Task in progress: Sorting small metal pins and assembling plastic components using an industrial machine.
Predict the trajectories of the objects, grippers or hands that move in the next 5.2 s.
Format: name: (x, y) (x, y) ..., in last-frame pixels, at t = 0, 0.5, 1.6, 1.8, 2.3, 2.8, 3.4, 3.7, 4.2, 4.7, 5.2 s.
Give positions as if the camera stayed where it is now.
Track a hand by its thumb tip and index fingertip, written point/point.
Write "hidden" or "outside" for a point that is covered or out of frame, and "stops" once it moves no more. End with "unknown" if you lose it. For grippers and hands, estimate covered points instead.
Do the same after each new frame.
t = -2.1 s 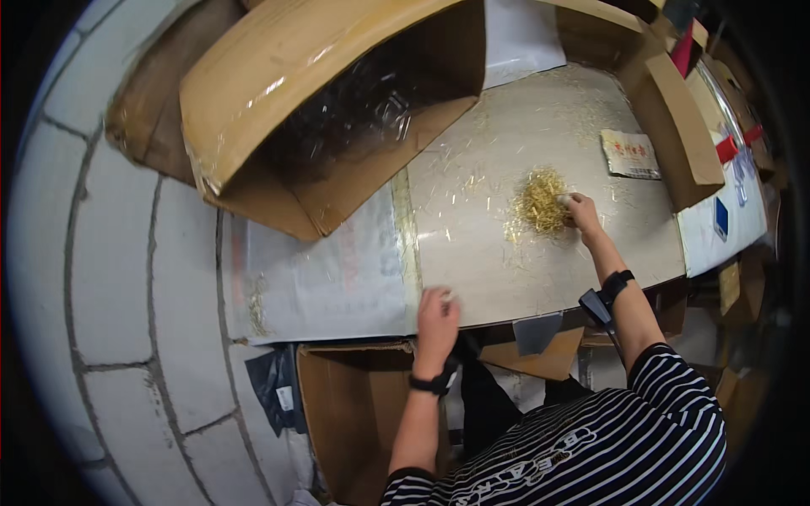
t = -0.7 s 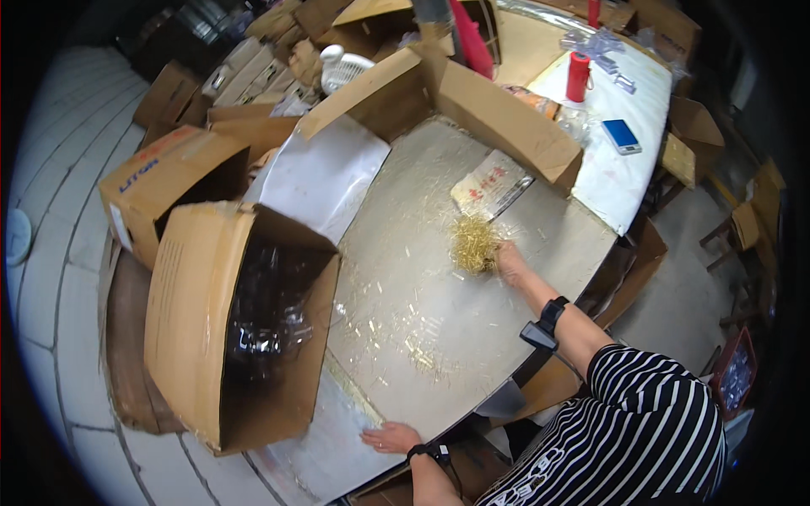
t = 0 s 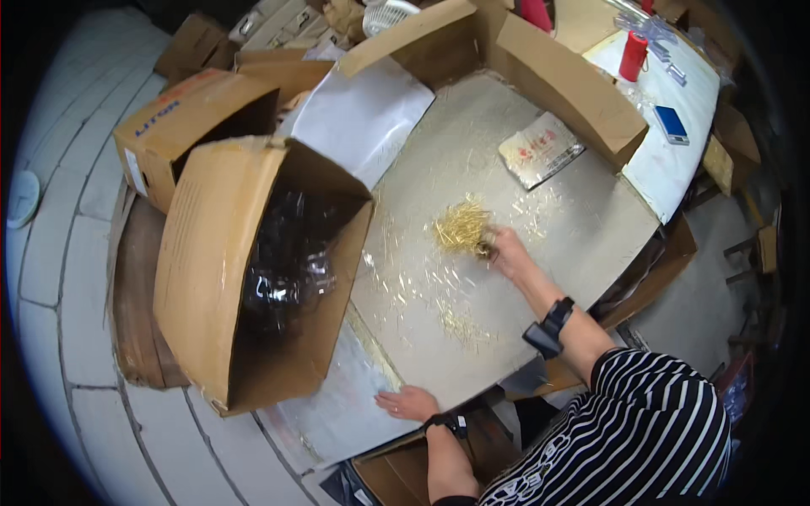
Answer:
tangled bunch of gold pins: (461, 228) (500, 214) (422, 277) (412, 312) (439, 272) (501, 226) (486, 209) (493, 218) (502, 233) (416, 282) (402, 334)
right hand: (479, 233)/(473, 231) (511, 215)/(506, 214) (433, 286)/(427, 285) (421, 314)/(415, 312) (447, 269)/(441, 267) (507, 228)/(500, 224) (493, 215)/(492, 214) (506, 219)/(504, 218) (507, 231)/(505, 230) (423, 279)/(413, 278) (425, 338)/(414, 331)

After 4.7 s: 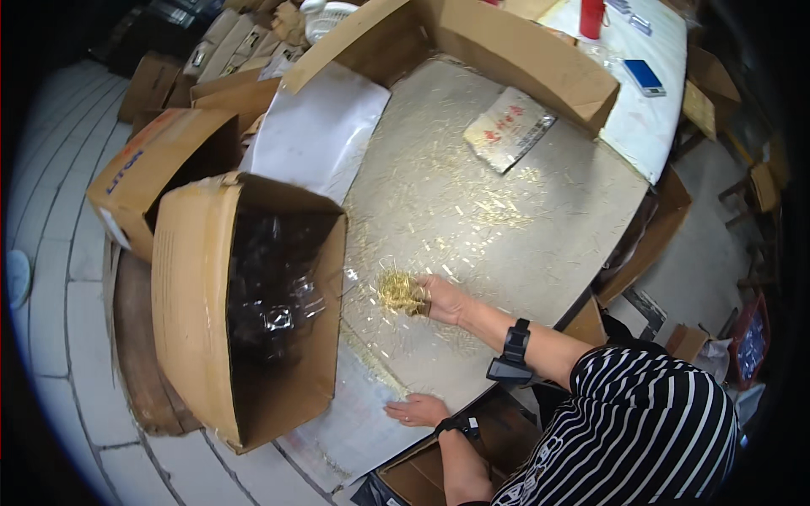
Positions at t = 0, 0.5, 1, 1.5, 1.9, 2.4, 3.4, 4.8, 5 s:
tangled bunch of gold pins: (400, 292) (400, 344) (413, 345) (398, 300) (410, 260) (443, 246) (409, 216) (428, 338) (422, 341)
right hand: (407, 288)/(397, 288) (423, 345)/(411, 339) (409, 321)/(399, 320) (409, 299)/(406, 298) (425, 253)/(424, 256) (449, 233)/(447, 217) (424, 220)/(413, 216) (443, 318)/(436, 314) (427, 329)/(421, 324)

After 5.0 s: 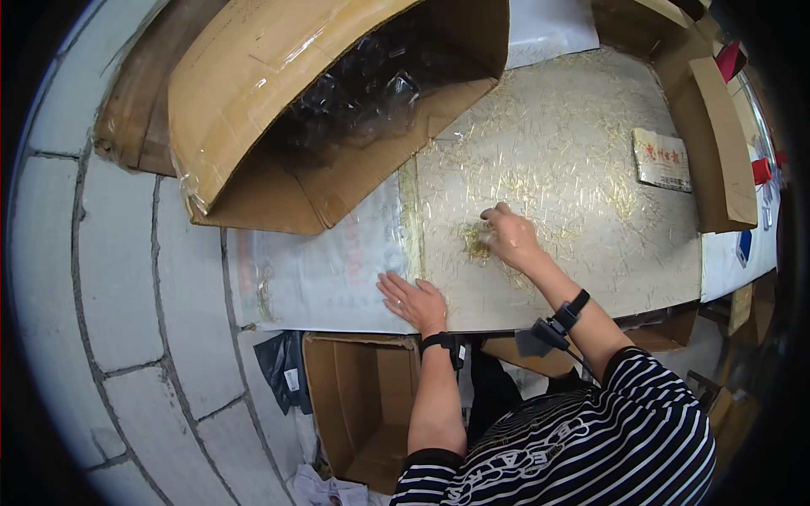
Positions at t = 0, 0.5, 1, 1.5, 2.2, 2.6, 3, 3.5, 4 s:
tangled bunch of gold pins: (477, 239) (491, 193) (516, 175) (583, 147) (614, 147) hidden hidden hidden hidden
large cardboard box of clear plastic parts: (335, 99) (335, 99) (335, 99) (335, 99) (335, 99) (335, 99) (335, 99) (334, 84) (312, 122)
right hand: (492, 233)/(490, 224) (511, 211)/(510, 204) (535, 167)/(532, 165) (592, 148)/(589, 149) (619, 148)/(615, 147) (592, 165)/(587, 157) (560, 191)/(564, 187) (479, 6)/outside (528, 12)/(524, 1)

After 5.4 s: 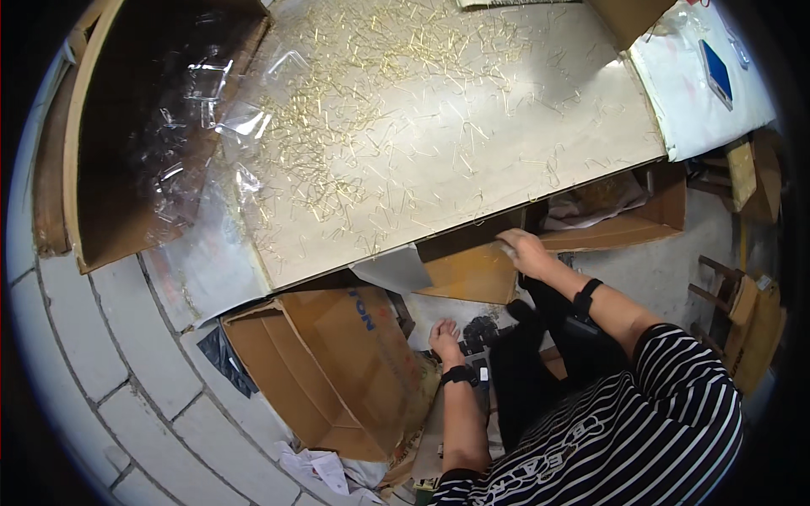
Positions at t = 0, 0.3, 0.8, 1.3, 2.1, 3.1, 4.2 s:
magnetic pickup wand with white pipe handle: hidden (459, 425) (459, 425) (459, 425) (459, 425) (477, 413) (477, 303)
left hand: (444, 322)/(445, 319) (518, 300)/(531, 296) (515, 275)/(523, 261) (519, 288)/(524, 277) (494, 292)/(494, 253) (465, 448)/(471, 442) (541, 401)/(533, 395)
right hand: (502, 246)/(500, 238) (444, 240)/(434, 230) (512, 284)/(491, 276) (564, 302)/(549, 294) (557, 309)/(553, 304) (542, 388)/(542, 386) (456, 341)/(458, 341)

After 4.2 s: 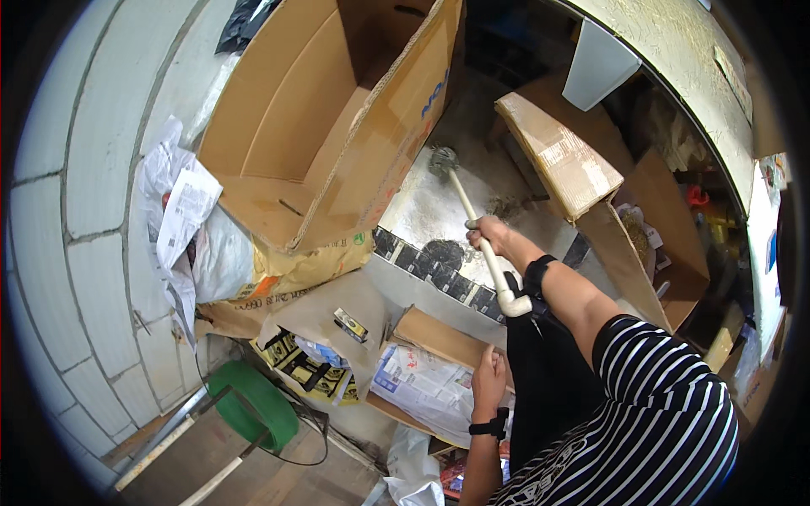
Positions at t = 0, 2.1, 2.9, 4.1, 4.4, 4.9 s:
wooden stool with cardboard-covered seat: (559, 157) (547, 161) (457, 272) (449, 276) stops
magnetic pickup wand with white pipe handle: (478, 231) (536, 351) (568, 303) (521, 212) (561, 228) (540, 284)
left hand: (501, 358)/(494, 346) (527, 167)/(520, 169) (423, 316)/(423, 298) (483, 293)/(426, 287) (486, 289)/(427, 284) (480, 286)/(424, 278)
right hand: (467, 223)/(468, 226) (560, 351)/(556, 349) (579, 291)/(577, 288) (520, 175)/(516, 173) (560, 198)/(559, 194) (547, 270)/(544, 268)

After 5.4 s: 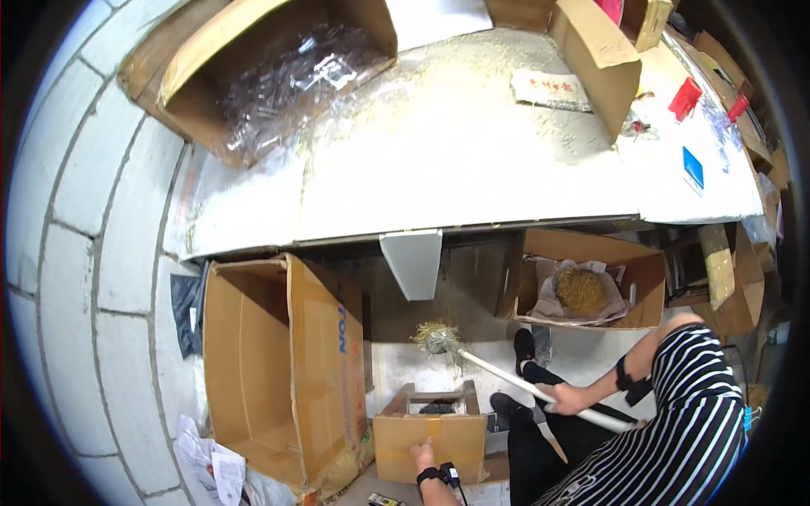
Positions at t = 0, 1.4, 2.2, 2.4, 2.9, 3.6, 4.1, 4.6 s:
magnetic pickup wand with white pipe handle: (525, 383) (542, 224) (542, 226) (540, 224) (556, 211) (580, 248) (583, 310) (549, 380)
tangled bunch of gold pins: (430, 336) (471, 158) (456, 93) (456, 90) (486, 37) (422, 4) (461, 40) (461, 40)
left hand: (435, 433)/(418, 437) (485, 214)/(464, 183) (469, 152)/(466, 122) (468, 144)/(461, 118) (492, 102)/(475, 68) (428, 11)/(419, 1) (456, 72)/(452, 66) (571, 287)/(579, 283)
right hand: (545, 409)/(534, 384) (520, 234)/(508, 221) (505, 238)/(514, 238) (504, 232)/(505, 235) (518, 208)/(533, 213) (549, 247)/(550, 247) (557, 292)/(560, 294) (527, 348)/(531, 348)

